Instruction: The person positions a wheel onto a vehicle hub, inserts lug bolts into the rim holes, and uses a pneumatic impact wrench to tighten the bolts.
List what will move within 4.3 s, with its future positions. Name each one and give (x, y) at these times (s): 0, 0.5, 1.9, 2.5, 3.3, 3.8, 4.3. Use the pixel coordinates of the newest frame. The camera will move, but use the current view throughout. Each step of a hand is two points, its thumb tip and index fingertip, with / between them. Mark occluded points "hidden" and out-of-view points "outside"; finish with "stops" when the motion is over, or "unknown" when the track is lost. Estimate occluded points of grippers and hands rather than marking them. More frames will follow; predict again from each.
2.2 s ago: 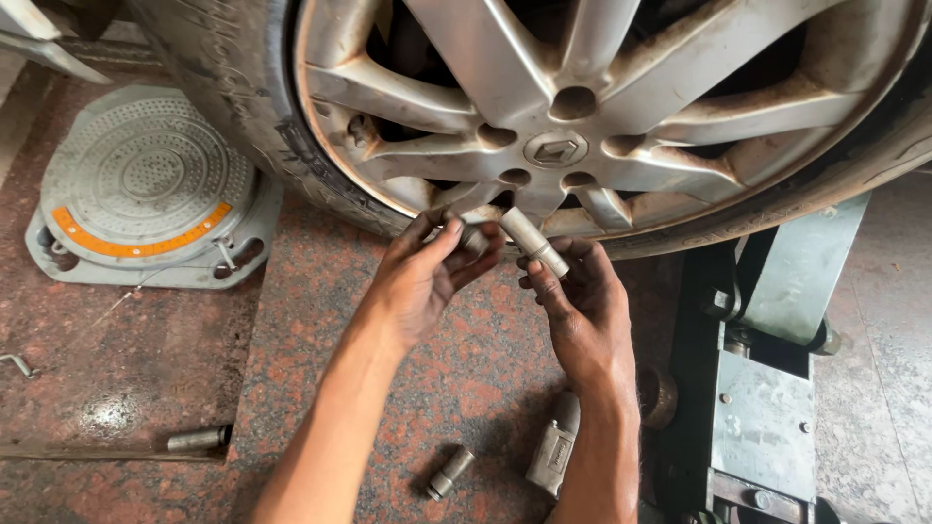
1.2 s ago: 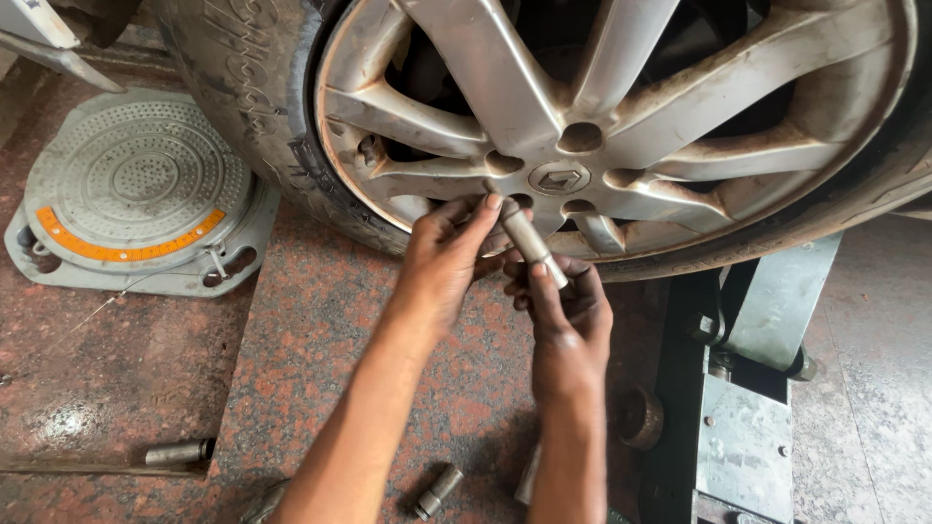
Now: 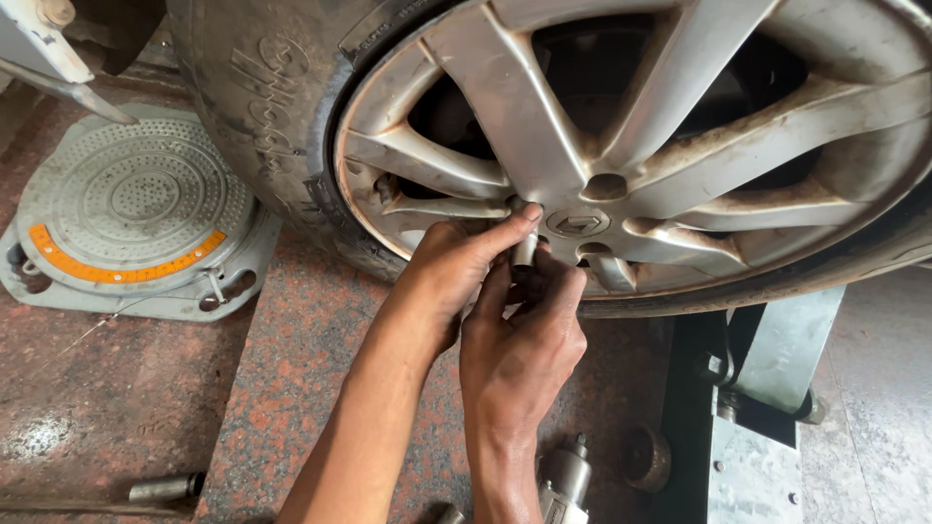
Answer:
long silver socket: (526, 243) (522, 239) (520, 233) (522, 232) (524, 227) (515, 210) (526, 273)
left hand: (527, 222)/(535, 250) (534, 225)/(531, 237) (507, 219)/(525, 245) (505, 210)/(531, 249) (539, 216)/(521, 260) (546, 229)/(511, 259) (530, 281)/(541, 296)
right hand: (504, 260)/(530, 259) (514, 270)/(531, 265) (540, 246)/(501, 258) (550, 243)/(509, 245) (552, 246)/(509, 250) (507, 323)/(505, 334) outside/(581, 460)

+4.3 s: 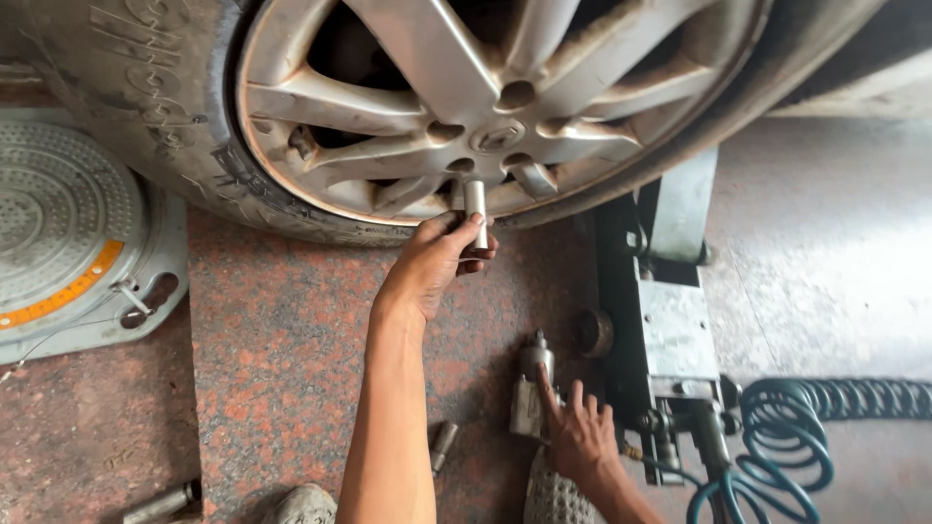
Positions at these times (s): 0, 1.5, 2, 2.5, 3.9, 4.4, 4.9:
long silver socket: (475, 213) (521, 213) (504, 226) (466, 210) (461, 183) (488, 200) (515, 190)
pneumatic impact wrench: (533, 399) (561, 377) (537, 365) (487, 366) (490, 304) (524, 336) (555, 307)
left hand: (480, 219)/(491, 231) (517, 209)/(542, 224) (497, 220)/(524, 240) (459, 219)/(493, 232) (456, 173)/(476, 199) (483, 201)/(511, 225) (506, 189)/(535, 202)
right hand: (557, 449)/(545, 367) (607, 420)/(606, 329) (587, 444)/(578, 336) (550, 447)/(528, 321) (539, 317)/(542, 288) (575, 350)/(570, 301) (607, 321)/(600, 277)

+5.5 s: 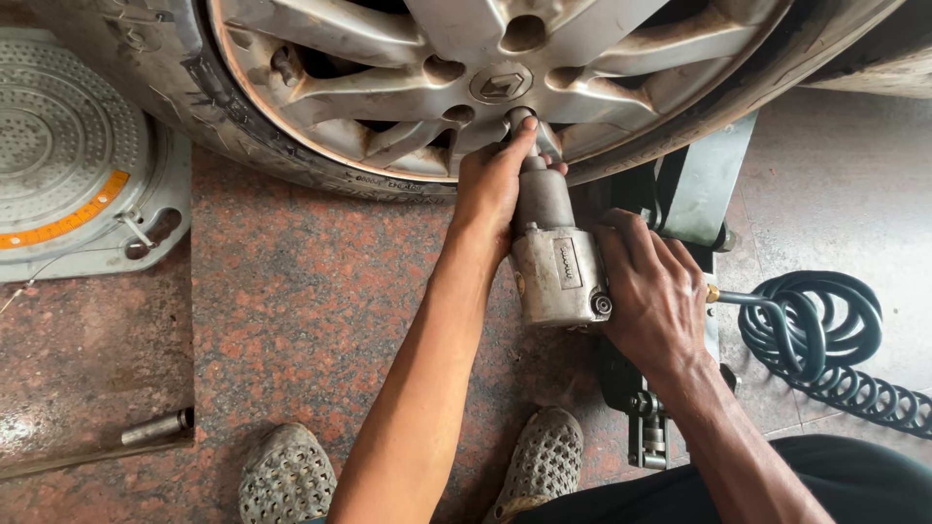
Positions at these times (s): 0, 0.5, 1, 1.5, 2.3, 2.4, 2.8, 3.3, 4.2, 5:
long silver socket: (524, 131) (522, 134) (522, 134) (523, 134) (563, 92) (563, 93) (561, 96) (564, 97) (494, 122) (447, 89)
pneumatic impact wrench: (556, 259) (545, 264) (547, 263) (547, 263) (601, 240) (595, 240) (591, 245) (592, 248) (551, 299) (488, 257)
left hand: (531, 120)/(545, 148) (507, 122)/(545, 151) (514, 121)/(544, 154) (515, 123)/(545, 152) (553, 95)/(588, 115) (553, 93)/(589, 111) (547, 87)/(585, 111) (556, 82)/(579, 118) (488, 132)/(530, 151) (458, 77)/(478, 110)
right hand: (602, 276)/(601, 230) (591, 256)/(602, 256) (593, 260)/(603, 251) (600, 269)/(601, 243) (650, 249)/(651, 203) (653, 240)/(652, 212) (647, 234)/(656, 241) (647, 241)/(657, 243) (589, 331)/(594, 253) (548, 265)/(555, 243)

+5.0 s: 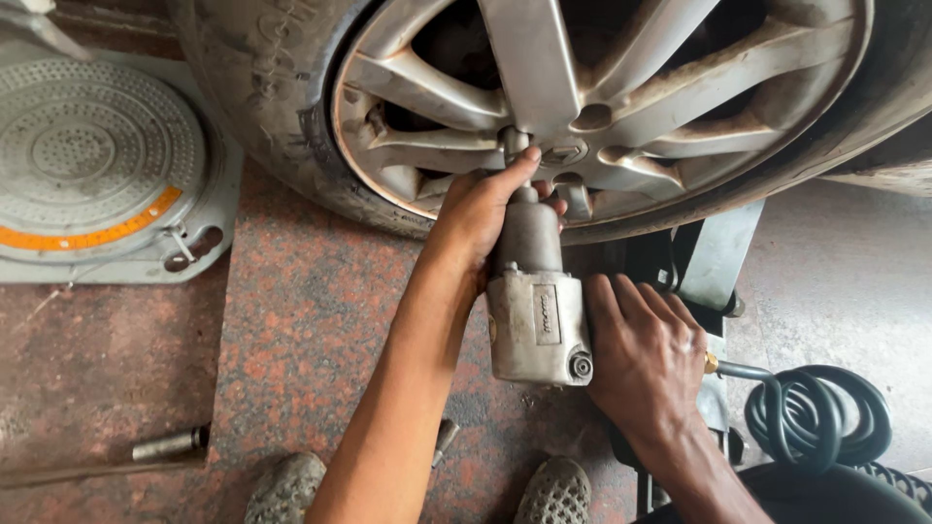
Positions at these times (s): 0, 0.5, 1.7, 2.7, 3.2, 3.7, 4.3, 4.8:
long silver socket: (517, 154) (515, 151) (517, 156) (610, 171) (613, 172) (613, 172) (568, 199) (568, 193)
pneumatic impact wrench: (536, 306) (535, 304) (536, 306) (642, 308) (627, 309) (629, 308) (592, 325) (581, 316)
left hand: (530, 146)/(540, 174) (501, 132)/(537, 169) (513, 131)/(533, 172) (614, 165)/(629, 190) (625, 161)/(627, 188) (623, 157)/(624, 185) (561, 201)/(590, 223) (551, 191)/(587, 209)
right hand: (589, 319)/(600, 300) (590, 318)/(597, 283) (598, 330)/(597, 290) (677, 327)/(692, 277) (677, 324)/(681, 307) (660, 335)/(683, 307) (641, 341)/(641, 311) (637, 322)/(636, 288)

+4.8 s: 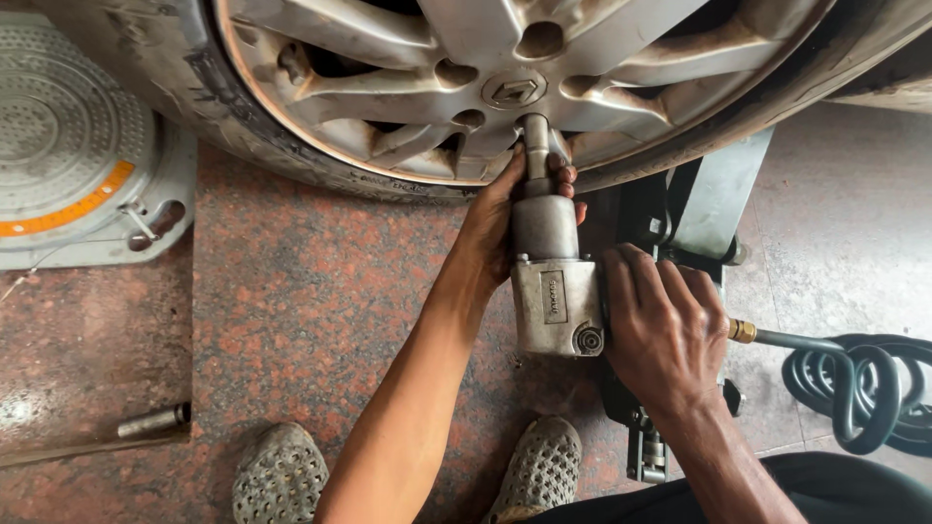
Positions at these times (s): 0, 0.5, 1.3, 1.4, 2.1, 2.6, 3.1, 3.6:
long silver socket: (536, 146) (539, 146) (536, 147) (525, 151) (469, 137) (472, 139) (474, 144) (487, 143)
pneumatic impact wrench: (556, 287) (557, 282) (551, 286) (543, 302) (494, 278) (494, 278) (496, 284) (505, 284)
left hand: (518, 146)/(561, 163) (539, 129)/(558, 162) (528, 138)/(551, 170) (510, 152)/(541, 176) (469, 120)/(484, 153) (477, 122)/(484, 153) (482, 127)/(485, 150) (492, 132)/(502, 160)
right hand: (620, 291)/(616, 253) (608, 288)/(617, 277) (606, 295)/(609, 262) (598, 312)/(598, 269) (552, 288)/(552, 263) (548, 285)/(552, 266) (547, 288)/(556, 273) (552, 313)/(555, 247)

